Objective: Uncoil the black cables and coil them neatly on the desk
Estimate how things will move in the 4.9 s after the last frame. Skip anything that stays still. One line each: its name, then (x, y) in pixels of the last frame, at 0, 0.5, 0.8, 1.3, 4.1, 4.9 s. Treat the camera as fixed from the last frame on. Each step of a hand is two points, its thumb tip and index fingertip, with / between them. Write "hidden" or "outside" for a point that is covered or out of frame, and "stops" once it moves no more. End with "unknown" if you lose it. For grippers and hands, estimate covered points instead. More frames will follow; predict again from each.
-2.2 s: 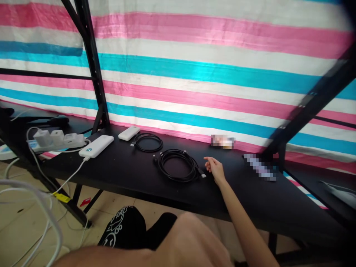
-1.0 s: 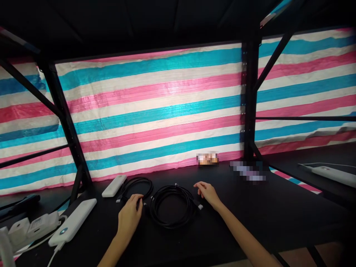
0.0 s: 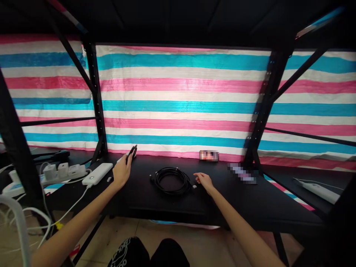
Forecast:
black cable: (131, 154) (149, 163) (148, 177) (155, 177) (153, 174) (158, 189)
left hand: (134, 156)/(132, 160) (139, 149)/(132, 164) (132, 158)/(131, 171) (137, 163)/(139, 172) (96, 146)/(101, 147) (135, 154)/(138, 172)
right hand: (194, 172)/(194, 172) (160, 159)/(161, 155) (161, 166)/(160, 166) (172, 155)/(170, 163) (256, 128)/(253, 141) (161, 169)/(167, 157)

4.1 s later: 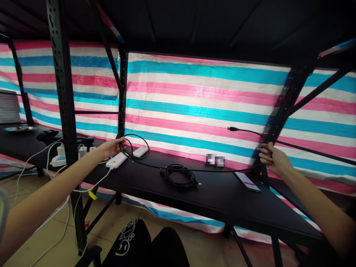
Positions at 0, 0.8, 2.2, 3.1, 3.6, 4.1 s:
black cable: (167, 165) (174, 173) (166, 150) (163, 157) (145, 180) (174, 208)
left hand: (124, 135)/(126, 137) (164, 142)/(163, 157) (130, 127)/(131, 129) (113, 126)/(119, 127) (118, 125)/(121, 127) (166, 122)/(162, 132)
right hand: (264, 138)/(260, 149) (178, 159)/(182, 151) (198, 136)/(199, 151) unknown

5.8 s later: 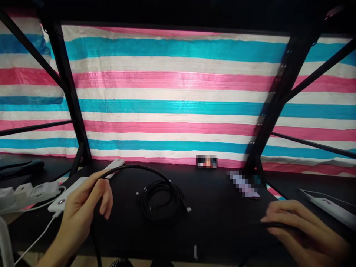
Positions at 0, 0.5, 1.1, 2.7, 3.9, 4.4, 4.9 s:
black cable: (139, 182) (229, 248) (161, 185) (215, 173) (218, 170) (206, 203) (185, 261)
left hand: (108, 180)/(117, 173) (191, 210)/(192, 211) (155, 183)/(157, 164) (150, 224)/(148, 242) (233, 216)/(238, 208) (184, 223)/(170, 183) (168, 218)/(173, 229)

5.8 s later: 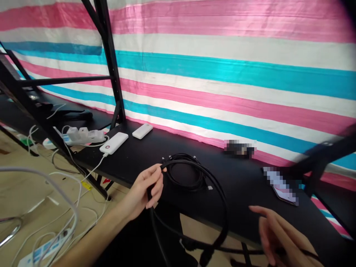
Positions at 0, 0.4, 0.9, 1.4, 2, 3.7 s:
black cable: (190, 208) (212, 231) (225, 236) (203, 231) (201, 216) (196, 215)
left hand: (164, 167)/(168, 174) (198, 195)/(201, 200) outside/(214, 204) (189, 239)/(207, 211) (186, 211)/(195, 196) unknown
right hand: (264, 210)/(249, 209) (231, 200)/(225, 185) (209, 213)/(216, 224) (195, 217)/(197, 218) (229, 206)/(219, 198) (238, 220)/(214, 202)

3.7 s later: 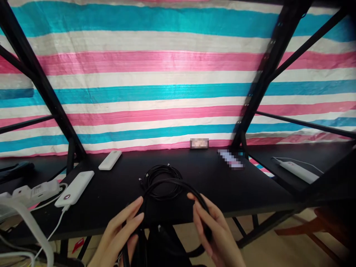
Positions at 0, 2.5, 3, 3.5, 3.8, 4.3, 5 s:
black cable: (170, 215) (173, 207) (171, 207) (160, 219) (166, 210) (155, 225) (151, 216)
right hand: (195, 199)/(182, 195) (192, 185)/(181, 185) (174, 199)/(167, 198) (171, 212)/(170, 204) (182, 191)/(181, 196) (161, 202)/(156, 200) (175, 186)/(173, 186)

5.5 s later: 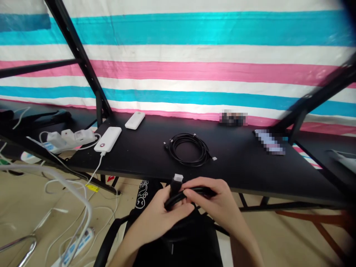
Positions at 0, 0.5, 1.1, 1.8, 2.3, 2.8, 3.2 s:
black cable: (188, 195) (182, 196) (192, 200) (212, 196) (193, 160) (193, 148) (191, 149)
left hand: (188, 198)/(188, 198) (149, 178)/(152, 198) (149, 185)/(150, 211) unknown
right hand: (186, 188)/(182, 186) (216, 180)/(194, 179) (233, 179)/(211, 186) (229, 180)/(228, 173) unknown

